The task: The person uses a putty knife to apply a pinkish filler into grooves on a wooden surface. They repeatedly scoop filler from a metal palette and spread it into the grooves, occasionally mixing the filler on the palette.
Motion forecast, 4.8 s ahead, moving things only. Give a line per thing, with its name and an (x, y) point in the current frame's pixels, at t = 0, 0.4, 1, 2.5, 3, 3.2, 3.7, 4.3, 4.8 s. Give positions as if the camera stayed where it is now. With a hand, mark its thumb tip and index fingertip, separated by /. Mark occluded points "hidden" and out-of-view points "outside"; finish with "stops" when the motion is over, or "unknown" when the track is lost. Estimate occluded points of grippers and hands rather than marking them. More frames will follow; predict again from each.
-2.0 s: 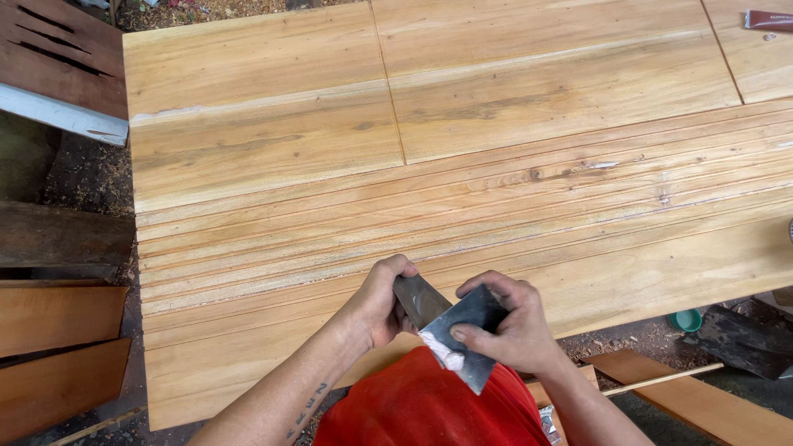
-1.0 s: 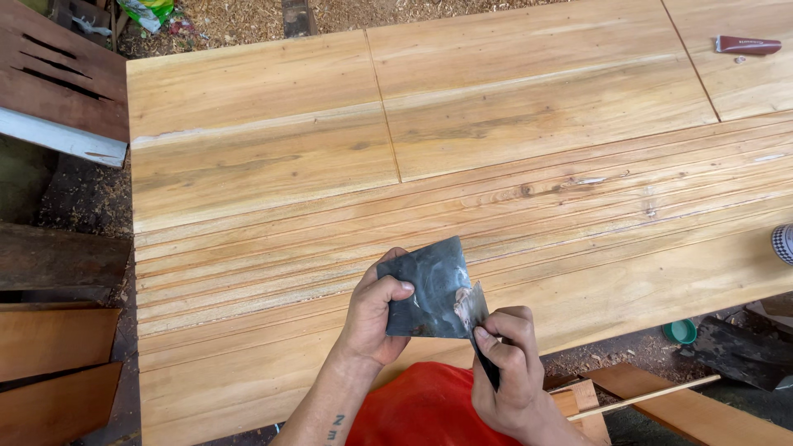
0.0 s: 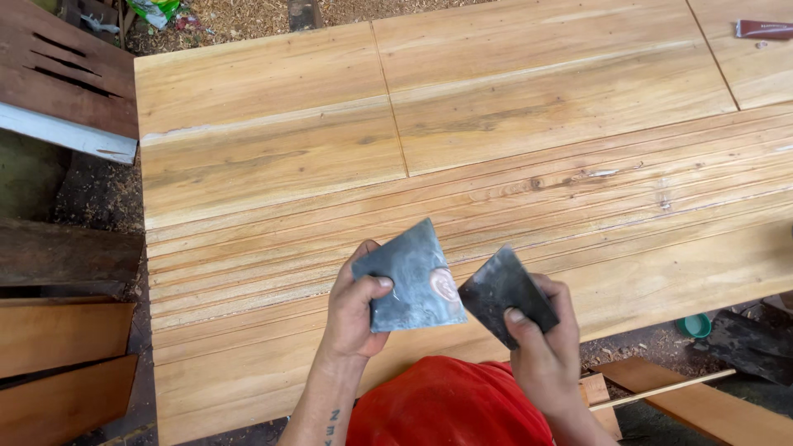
wide metal scraper blade (palette): (409, 280) (412, 274) (454, 307) (441, 290) (442, 281) (440, 284) (433, 285) (439, 286) (434, 282)
dark metal putty knife blade: (506, 297) (473, 357) (495, 317) (508, 300) (499, 295) (468, 283) (464, 285) (464, 274) (461, 290)
left hand: (387, 283)/(385, 267) (389, 281)/(383, 267) (431, 299)/(454, 271) (453, 319)/(457, 281) (443, 323)/(444, 270) (439, 327)/(436, 266) (434, 330)/(431, 267) (441, 329)/(434, 266) (439, 331)/(428, 259)
right hand: (513, 318)/(522, 287) (489, 364)/(487, 347) (505, 286)/(477, 273) (510, 296)/(538, 285) (498, 305)/(508, 286) (481, 306)/(467, 299) (478, 308)/(460, 297) (475, 292)/(461, 283) (485, 309)/(464, 310)

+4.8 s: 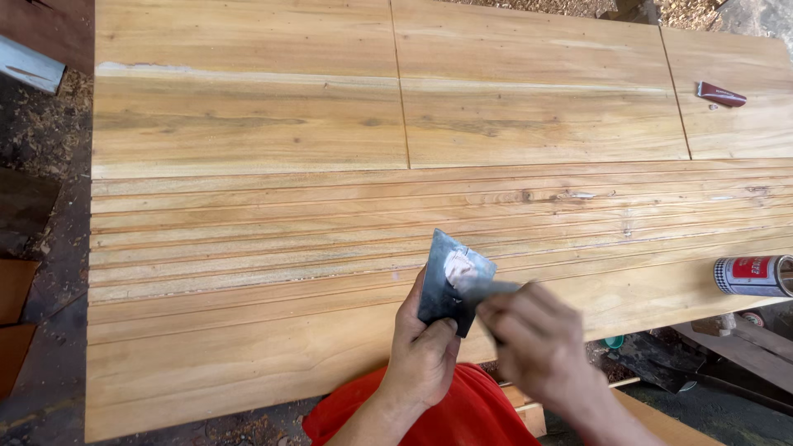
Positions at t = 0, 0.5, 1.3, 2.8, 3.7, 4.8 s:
wide metal scraper blade (palette): (451, 282) (451, 282) (453, 285) (455, 320) (438, 283) (484, 326)
dark metal putty knife blade: (488, 295) (476, 306) (489, 287) (532, 322) (533, 345) (521, 315)
left hand: (452, 332)/(447, 258) (457, 336)/(449, 257) (455, 331)/(451, 252) (419, 306)/(438, 272) (416, 281)/(424, 256) (478, 295)/(480, 289)
right hand: (509, 316)/(492, 316) (489, 320)/(479, 311) (494, 300)/(493, 303) (519, 357)/(543, 370) (541, 343)/(549, 327) (514, 305)/(526, 278)

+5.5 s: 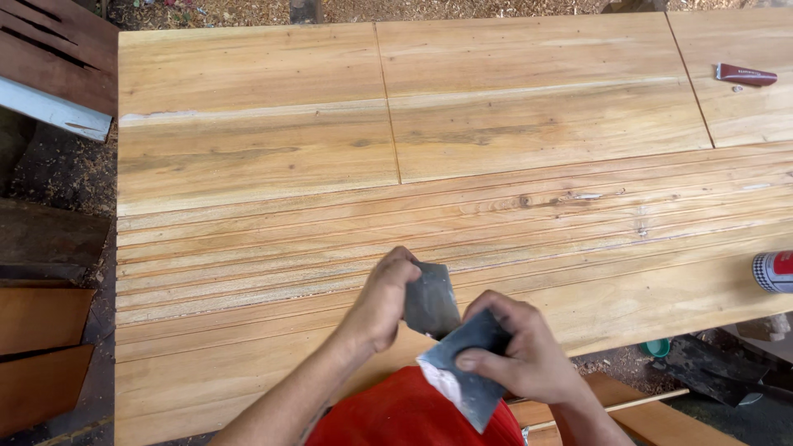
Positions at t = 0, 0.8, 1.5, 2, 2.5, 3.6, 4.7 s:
wide metal scraper blade (palette): (430, 299) (429, 309) (395, 276) (347, 319) (250, 396) (251, 390) (15, 417)
dark metal putty knife blade: (467, 367) (488, 352) (505, 347) (416, 373) (397, 428) (373, 403) outside
left hand: (415, 267)/(420, 274) (405, 295)/(414, 274) (364, 282)/(366, 261) (336, 346)/(319, 331) (216, 425)/(218, 382) (224, 413)/(223, 378) outside/(30, 374)
right hand: (460, 360)/(471, 330) (477, 359)/(491, 366) (500, 343)/(503, 340) (446, 395)/(416, 373) (419, 434)/(416, 401) (392, 405)/(392, 377) outside

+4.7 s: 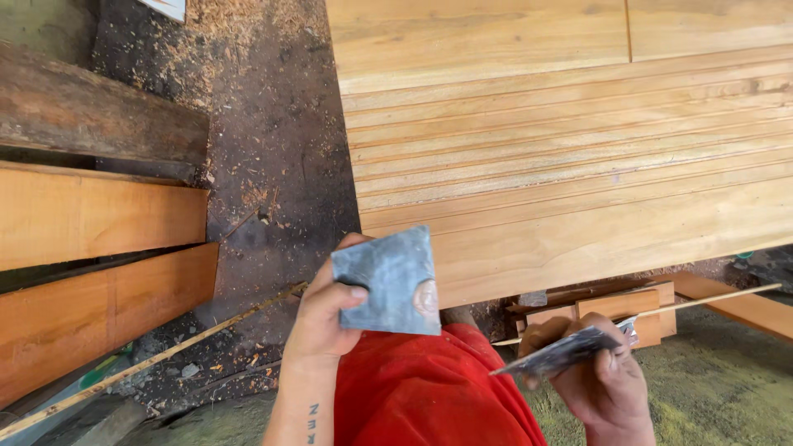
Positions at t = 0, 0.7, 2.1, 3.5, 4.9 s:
wide metal scraper blade (palette): (388, 281) (452, 282) (423, 200) (535, 162) (525, 166)
dark metal putty knife blade: (558, 353) (546, 276) (646, 261) (653, 175) (647, 179)
left hand: (358, 296)/(376, 245) (434, 315)/(437, 262) (405, 203)/(405, 174) (530, 165)/(529, 151) (524, 168)/(518, 160)
right hand: (603, 357)/(573, 344) (562, 304)/(541, 274) (644, 267)/(652, 257) (655, 177)/(648, 173) (649, 173)/(649, 173)

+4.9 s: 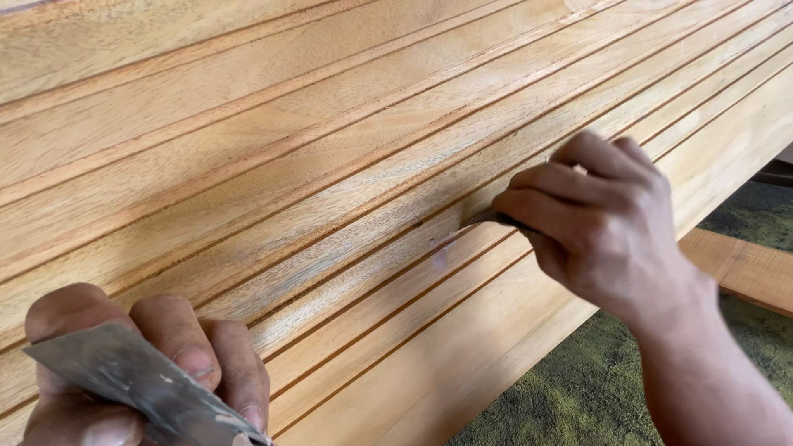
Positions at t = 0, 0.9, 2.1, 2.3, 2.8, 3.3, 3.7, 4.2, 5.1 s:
wide metal scraper blade (palette): (143, 387) (170, 378) (188, 368) (194, 365) (189, 360) (214, 345) (209, 346) (348, 337) (316, 296)
dark metal putty knife blade: (502, 219) (496, 237) (470, 258) (447, 264) (473, 246) (442, 263) (477, 226) (443, 327) (446, 398)
left hand: (118, 425)/(109, 372) (131, 414)/(98, 328) (131, 420)/(126, 302) (137, 416)/(130, 327) (127, 416)/(135, 339) (123, 406)/(158, 320) (125, 402)/(163, 305) (275, 356)/(307, 251) (273, 326)/(258, 244)
right hand: (504, 205)/(504, 204) (505, 249)/(490, 236) (482, 274)/(463, 266) (444, 271)/(437, 260) (485, 260)/(472, 255) (435, 259)/(434, 253) (486, 229)/(479, 230) (466, 326)/(438, 236) (461, 411)/(505, 387)

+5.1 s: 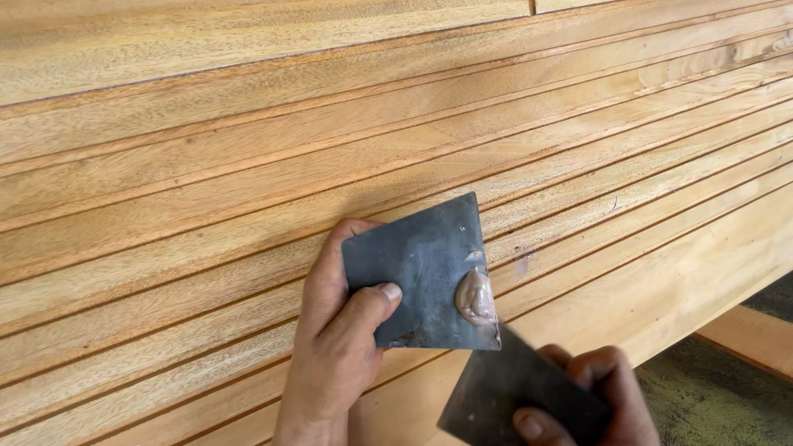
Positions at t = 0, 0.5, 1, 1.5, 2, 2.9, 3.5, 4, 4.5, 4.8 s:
wide metal scraper blade (palette): (424, 275) (428, 297) (395, 272) (357, 259) (355, 259) (348, 264) (345, 260) (302, 272) (273, 320) (296, 328)
dark metal putty knife blade: (514, 396) (566, 342) (566, 338) (550, 275) (545, 270) (587, 259) (541, 256) (500, 285) (476, 280) (527, 269)
left hand: (389, 293)/(385, 229) (392, 307)/(403, 246) (363, 294)/(363, 227) (322, 285)/(316, 220) (319, 288)/(316, 222) (310, 291)/(315, 219) (303, 291)/(306, 219) (262, 315)/(255, 250) (235, 361)/(229, 281) (261, 367)/(260, 287)
right hand: (529, 409)/(572, 392) (556, 403)/(542, 375) (585, 362)/(569, 348) (555, 308)/(527, 289) (571, 311)/(527, 280) (606, 271)/(582, 265) (552, 256)/(535, 255) (500, 288)/(507, 278) (485, 267)/(488, 270) (542, 274)/(529, 275)

